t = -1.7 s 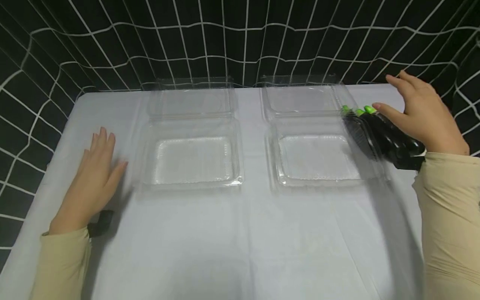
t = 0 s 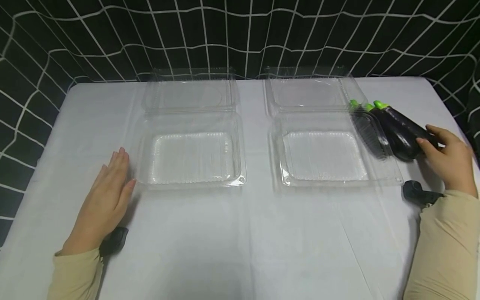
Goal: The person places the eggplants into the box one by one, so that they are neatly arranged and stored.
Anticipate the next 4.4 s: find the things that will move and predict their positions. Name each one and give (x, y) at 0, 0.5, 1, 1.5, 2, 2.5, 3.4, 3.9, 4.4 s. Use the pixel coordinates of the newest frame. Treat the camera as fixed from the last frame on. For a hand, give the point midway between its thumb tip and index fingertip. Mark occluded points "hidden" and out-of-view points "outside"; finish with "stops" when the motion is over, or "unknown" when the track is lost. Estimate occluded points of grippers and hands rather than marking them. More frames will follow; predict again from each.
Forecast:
dark purple eggplant with green stem: (409, 126) (411, 126) (413, 126) (417, 125) (423, 118) (428, 106) (415, 92) (397, 92) (372, 98)
right hand: (419, 132) (419, 135) (420, 137) (425, 135) (432, 131) (440, 123) (434, 107) (416, 106) (394, 110)

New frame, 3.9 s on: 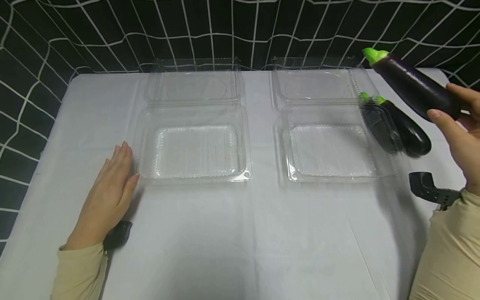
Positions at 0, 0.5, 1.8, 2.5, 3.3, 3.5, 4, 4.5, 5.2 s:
dark purple eggplant with green stem: (413, 85) (386, 92) (322, 115) (274, 139) (219, 154) (206, 157) (194, 163) (199, 168) (199, 170)
right hand: (433, 101) (408, 105) (347, 124) (300, 142) (252, 152) (240, 155) (227, 158) (229, 161) (230, 162)

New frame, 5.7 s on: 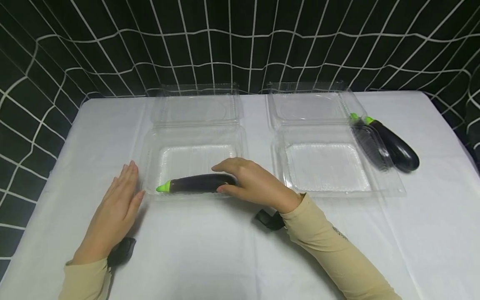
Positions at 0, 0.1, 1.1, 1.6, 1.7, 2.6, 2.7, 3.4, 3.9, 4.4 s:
right hand: (229, 177) (230, 175) (345, 134) (372, 133) (375, 132) (396, 129) (399, 131) (414, 138) (410, 145) (407, 148)

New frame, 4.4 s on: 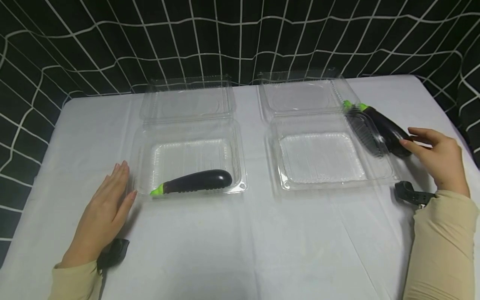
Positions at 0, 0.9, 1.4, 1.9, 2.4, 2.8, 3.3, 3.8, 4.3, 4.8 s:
dark purple eggplant with green stem: (387, 131) (387, 131) (388, 131) (392, 128) (395, 125) (399, 122) (403, 113) (403, 105) (399, 99) (383, 102)
right hand: (400, 135) (397, 138) (398, 138) (401, 138) (404, 136) (408, 133) (415, 127) (419, 120) (416, 117) (401, 117)

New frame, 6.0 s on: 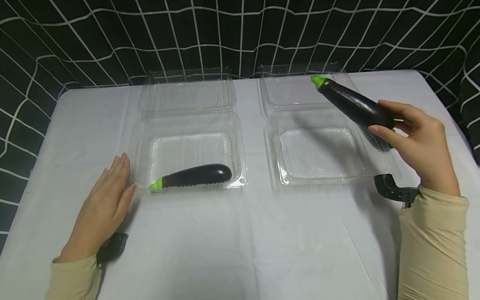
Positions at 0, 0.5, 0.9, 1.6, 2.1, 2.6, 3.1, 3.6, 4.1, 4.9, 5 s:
dark purple eggplant with green stem: (354, 104) (346, 106) (342, 107) (333, 110) (322, 115) (317, 117) (312, 118) (294, 119) (277, 124) (239, 142) (232, 144)
right hand: (372, 118) (366, 120) (363, 121) (354, 124) (345, 128) (341, 130) (335, 130) (321, 131) (305, 132) (269, 146) (264, 148)

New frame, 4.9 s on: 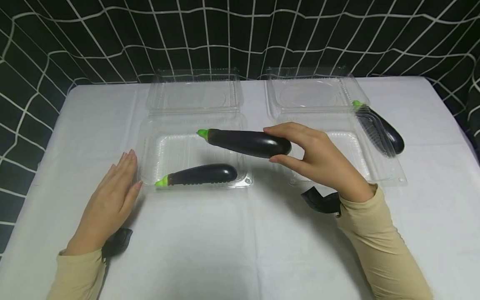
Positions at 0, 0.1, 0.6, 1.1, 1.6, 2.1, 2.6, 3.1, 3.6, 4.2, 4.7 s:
dark purple eggplant with green stem: (246, 142) (239, 144) (216, 150) (207, 154) (207, 153) (208, 152) (203, 148) stops
right hand: (276, 147) (271, 149) (246, 153) (236, 153) (236, 151) (238, 149) (240, 149) (253, 137) (264, 108) (254, 98) (253, 102)

